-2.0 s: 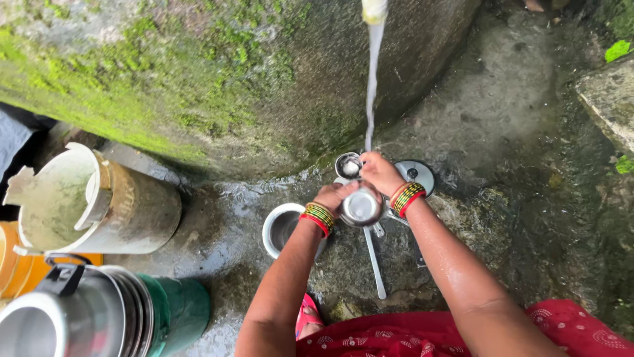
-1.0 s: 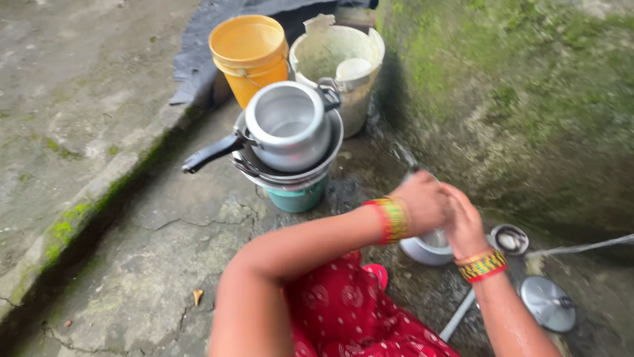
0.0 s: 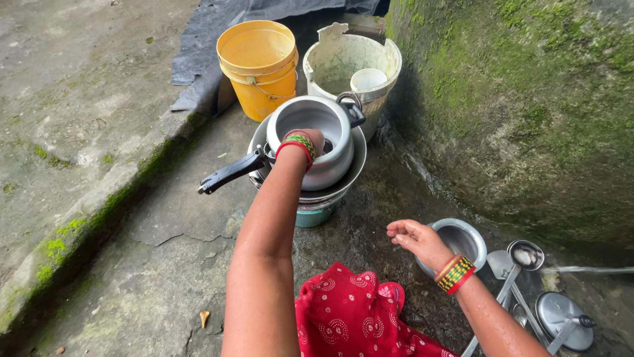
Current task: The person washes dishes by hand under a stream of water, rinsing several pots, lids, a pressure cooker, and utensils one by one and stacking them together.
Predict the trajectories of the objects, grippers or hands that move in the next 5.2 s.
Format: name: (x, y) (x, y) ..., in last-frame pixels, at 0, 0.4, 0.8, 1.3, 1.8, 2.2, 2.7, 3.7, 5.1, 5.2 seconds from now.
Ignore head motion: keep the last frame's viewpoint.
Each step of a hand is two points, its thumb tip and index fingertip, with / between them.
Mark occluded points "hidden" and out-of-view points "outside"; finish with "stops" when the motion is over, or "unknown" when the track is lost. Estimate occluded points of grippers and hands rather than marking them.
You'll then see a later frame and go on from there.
pressure cooker lid with long handle: (564, 320) (564, 320) (564, 320) (575, 341) (592, 287) (577, 287) (587, 301) (608, 301) outside outside
left hand: (320, 154)/(316, 148) (415, 149)/(408, 145) (480, 273)/(471, 269) (473, 308)/(474, 307) (524, 302)/(532, 290) (537, 288)/(524, 285) (554, 302)/(555, 297) (570, 298)/(571, 295) (577, 297)/(589, 273) (588, 296)/(593, 265)
right hand: (398, 238)/(390, 228) (531, 262)/(524, 276) outside outside (532, 338)/(537, 335) (517, 352)/(515, 335) outside (594, 324)/(595, 317) outside outside

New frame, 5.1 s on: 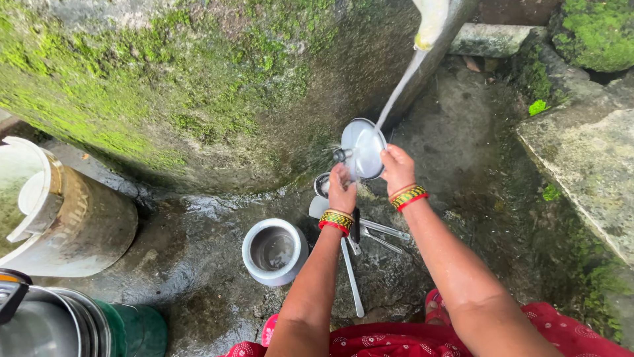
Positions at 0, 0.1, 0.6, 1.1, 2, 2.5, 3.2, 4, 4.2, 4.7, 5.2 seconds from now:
pressure cooker lid with long handle: (364, 149) (365, 149) (379, 147) (386, 125) (398, 134) (416, 119) (474, 171) (358, 164) (344, 164) (296, 171) (239, 163)
round aluminium pot: (274, 251) (274, 251) (274, 251) (274, 251) (274, 251) (273, 250) (366, 186) (347, 181) stops
left hand: (354, 183)/(344, 163) (356, 178)/(339, 158) (361, 146)/(364, 152) (363, 163)/(349, 157) (355, 210)/(339, 209) (293, 269)/(287, 262) (364, 212)/(366, 209) (324, 178)/(323, 176) (337, 190)/(339, 193) (300, 237)/(295, 226) outside
right hand: (382, 154)/(378, 149) (386, 154)/(382, 149) (389, 148)/(390, 143) (401, 130)/(400, 124) (373, 158)/(374, 161) (380, 136)/(383, 136) (440, 188)/(444, 186) (359, 194)/(354, 195) (349, 199)/(344, 201) (326, 195)/(322, 189) (284, 207)/(274, 188)

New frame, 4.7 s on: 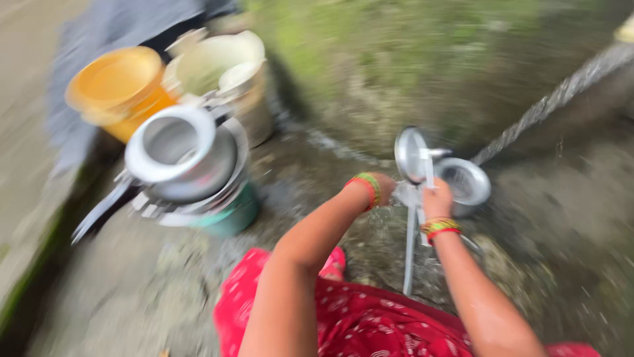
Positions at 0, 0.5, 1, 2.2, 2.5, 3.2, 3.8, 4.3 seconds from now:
pressure cooker lid with long handle: (412, 155) (375, 120) (313, 152) (194, 149) (181, 148) (181, 137) stops
pressure cooker with black handle: (180, 152) (180, 152) (194, 157) (194, 153) (198, 152) (194, 143) stops
left hand: (387, 204)/(387, 194) (260, 220)/(256, 200) (119, 237)/(106, 215) (171, 245)/(151, 224) (175, 243)/(155, 223) (130, 253)/(109, 231) (373, 171)/(369, 164) (398, 252)/(402, 246)
right hand: (429, 186)/(428, 179) (394, 168)/(395, 149) (343, 193)/(342, 189) (210, 168)/(198, 153) (209, 196)/(178, 184) (304, 195)/(294, 186) (447, 256)/(447, 256) (445, 260)/(444, 253)

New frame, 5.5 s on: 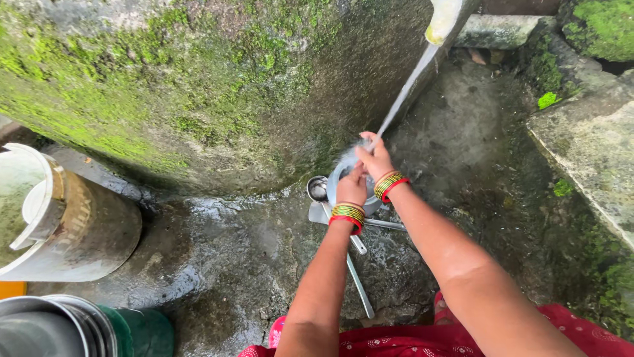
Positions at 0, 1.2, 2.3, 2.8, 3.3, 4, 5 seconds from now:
small steel spoon: (361, 156) (354, 170) (157, 272) hidden hidden hidden hidden
long steel ladle: (319, 188) (319, 188) (319, 188) (319, 188) (319, 188) (319, 188) (343, 151)
left hand: (363, 174)/(363, 169) (355, 192)/(345, 176) (162, 320)/(159, 312) outside outside/(143, 328) (283, 276)/(284, 275) (335, 193)/(334, 197)
right hand: (359, 150)/(363, 138) (357, 168)/(354, 163) (157, 276)/(138, 259) (208, 319)/(198, 314) (292, 258)/(285, 254) (339, 255)/(341, 246) (341, 222)/(340, 225)

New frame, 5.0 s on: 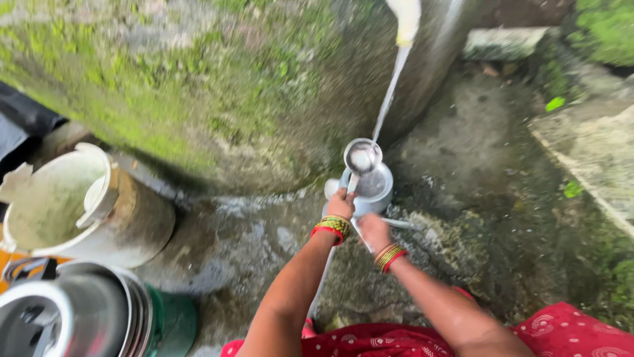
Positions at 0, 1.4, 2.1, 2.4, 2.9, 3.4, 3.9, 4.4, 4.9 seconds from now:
long steel ladle: (363, 157) (373, 154) (384, 161) (386, 161) (406, 106) (381, 127) (381, 145) (385, 162) (382, 164)
left hand: (353, 194)/(352, 197) (368, 185)/(359, 189) (370, 187)/(366, 180) (372, 177)/(377, 168) (378, 167)/(377, 183) (368, 185)/(361, 181) (377, 165)/(379, 172) (378, 186)/(377, 189) (373, 188)/(376, 192)
right hand: (358, 220)/(357, 222) (368, 164)/(366, 158) (400, 143)/(396, 144) (394, 156)/(389, 150) (412, 105)/(410, 95) (381, 128)/(383, 121) (387, 149)/(383, 144) (369, 166)/(370, 170) (369, 170)/(371, 173)

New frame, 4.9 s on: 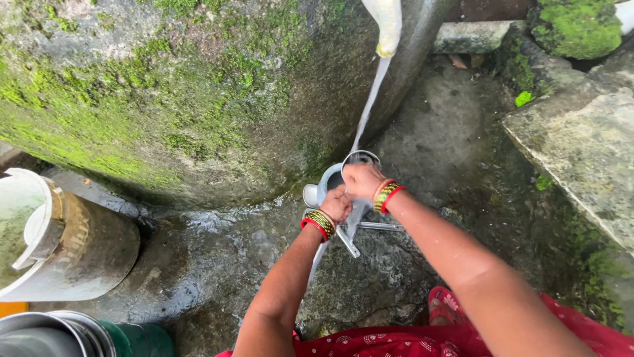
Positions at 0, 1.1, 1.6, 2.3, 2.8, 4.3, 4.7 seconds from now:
long steel ladle: (361, 166) (483, 116) (243, 226) outside outside outside outside
left hand: (353, 193)/(356, 196) (298, 250)/(293, 237) (248, 313)/(242, 293) outside outside outside (248, 296)/(258, 254)
right hand: (347, 175)/(350, 178) (475, 113)/(447, 116) (243, 203)/(243, 217) outside outside (219, 337)/(213, 337) (300, 248)/(301, 246)

